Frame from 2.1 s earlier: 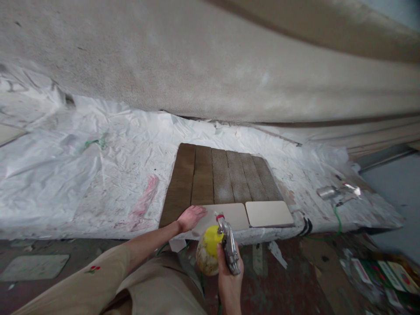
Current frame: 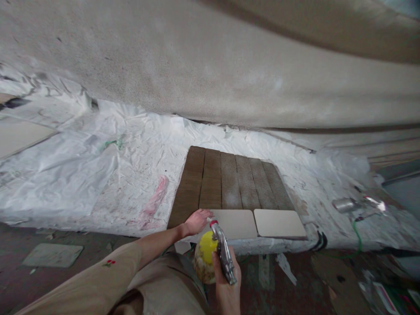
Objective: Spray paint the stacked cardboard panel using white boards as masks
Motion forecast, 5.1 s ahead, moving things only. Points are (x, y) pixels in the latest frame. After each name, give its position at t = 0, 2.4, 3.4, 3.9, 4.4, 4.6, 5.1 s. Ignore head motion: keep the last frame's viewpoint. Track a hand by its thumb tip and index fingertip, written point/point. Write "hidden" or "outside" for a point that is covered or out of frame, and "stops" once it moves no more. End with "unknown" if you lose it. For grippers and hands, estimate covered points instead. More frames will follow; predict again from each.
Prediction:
spray gun with yellow-topped paint cup: (214, 252) (224, 201) (233, 169) (236, 170) (240, 172) (242, 174) (246, 175)
right hand: (215, 254)/(215, 252) (224, 195)/(226, 195) (230, 161)/(231, 162) (235, 162)/(236, 164) (239, 164)/(239, 166) (241, 165)/(242, 168) (245, 166)/(247, 170)

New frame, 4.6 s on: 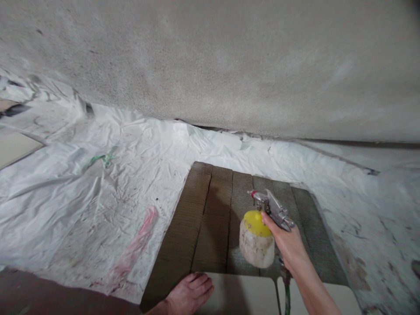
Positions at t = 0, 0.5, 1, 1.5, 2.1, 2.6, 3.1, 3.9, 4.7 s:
spray gun with yellow-topped paint cup: (262, 227) (269, 231) (271, 233) (255, 235) (270, 243) (270, 259) (238, 301) outside outside
left hand: (204, 301)/(214, 290) (201, 300)/(213, 290) (202, 302)/(214, 290) (203, 302)/(214, 289) (194, 292)/(213, 288) (202, 294)/(214, 287) (209, 297)/(219, 285) (211, 288)/(218, 281) (207, 282)/(217, 274)
right hand: (261, 214)/(262, 214) (269, 217)/(270, 218) (270, 219)/(273, 221) (256, 224)/(256, 219) (269, 230)/(269, 228) (273, 251)/(273, 245) (243, 301)/(246, 290) outside outside

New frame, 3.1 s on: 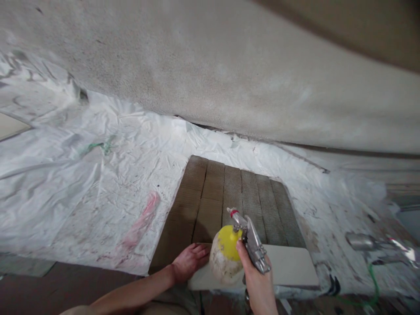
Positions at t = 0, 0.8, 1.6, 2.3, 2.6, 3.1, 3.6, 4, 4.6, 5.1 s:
spray gun with yellow-topped paint cup: (236, 245) (221, 297) outside outside outside outside outside outside outside outside
left hand: (204, 267)/(213, 257) (206, 260)/(212, 254) (202, 256)/(210, 249) (201, 254)/(210, 248) stops
right hand: (240, 241)/(240, 240) (226, 297)/(224, 289) outside/(233, 314) outside outside outside outside outside outside outside

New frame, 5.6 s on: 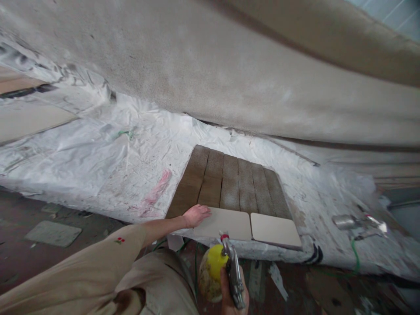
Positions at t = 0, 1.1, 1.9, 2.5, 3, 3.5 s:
spray gun with yellow-topped paint cup: (222, 267) (211, 265) (218, 266) (220, 268) (227, 271) (227, 272)
right hand: (225, 267)/(227, 262) (214, 265)/(215, 258) (222, 264)/(222, 258) (224, 267)/(224, 263) (232, 268)/(232, 265) (232, 271)/(230, 267)

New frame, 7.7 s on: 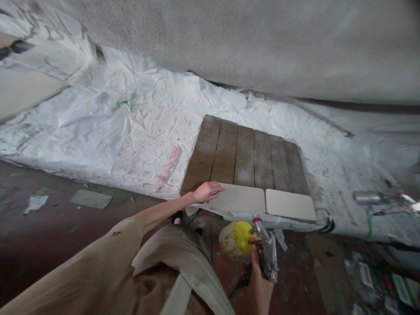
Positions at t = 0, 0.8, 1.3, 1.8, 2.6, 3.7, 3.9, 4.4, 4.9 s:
spray gun with yellow-topped paint cup: (249, 242) (263, 203) (267, 208) stops
left hand: (220, 193)/(225, 193) (206, 191)/(209, 190) (182, 197)/(178, 204) (183, 197)/(178, 201) (189, 194)/(184, 199) (190, 195)/(188, 198) (190, 193)/(188, 197) (187, 191)/(184, 194) (186, 193)/(181, 196)
right hand: (254, 249)/(252, 241) (267, 213)/(263, 212) (271, 219)/(268, 213) (269, 223)/(265, 213) (269, 222)/(266, 213) (271, 227)/(267, 213) stops

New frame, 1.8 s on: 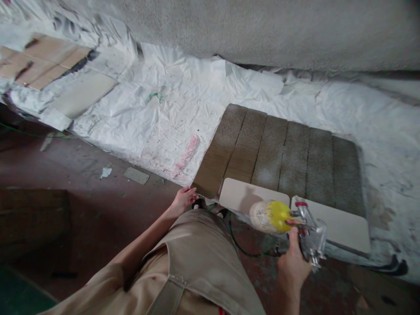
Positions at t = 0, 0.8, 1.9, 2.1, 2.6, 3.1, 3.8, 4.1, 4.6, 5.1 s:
spray gun with yellow-topped paint cup: (286, 221) (285, 220) (285, 219) (285, 219) (286, 219) (286, 218) (283, 215) (276, 215) (273, 215) (272, 215)
right hand: (289, 240)/(286, 226) (289, 238)/(288, 226) (291, 244)/(290, 227) (291, 243)/(289, 227) (290, 242)/(288, 227) (291, 242)/(289, 225) (292, 239)/(286, 224) (283, 238)/(279, 223) (281, 233)/(275, 220) (276, 224)/(274, 220)

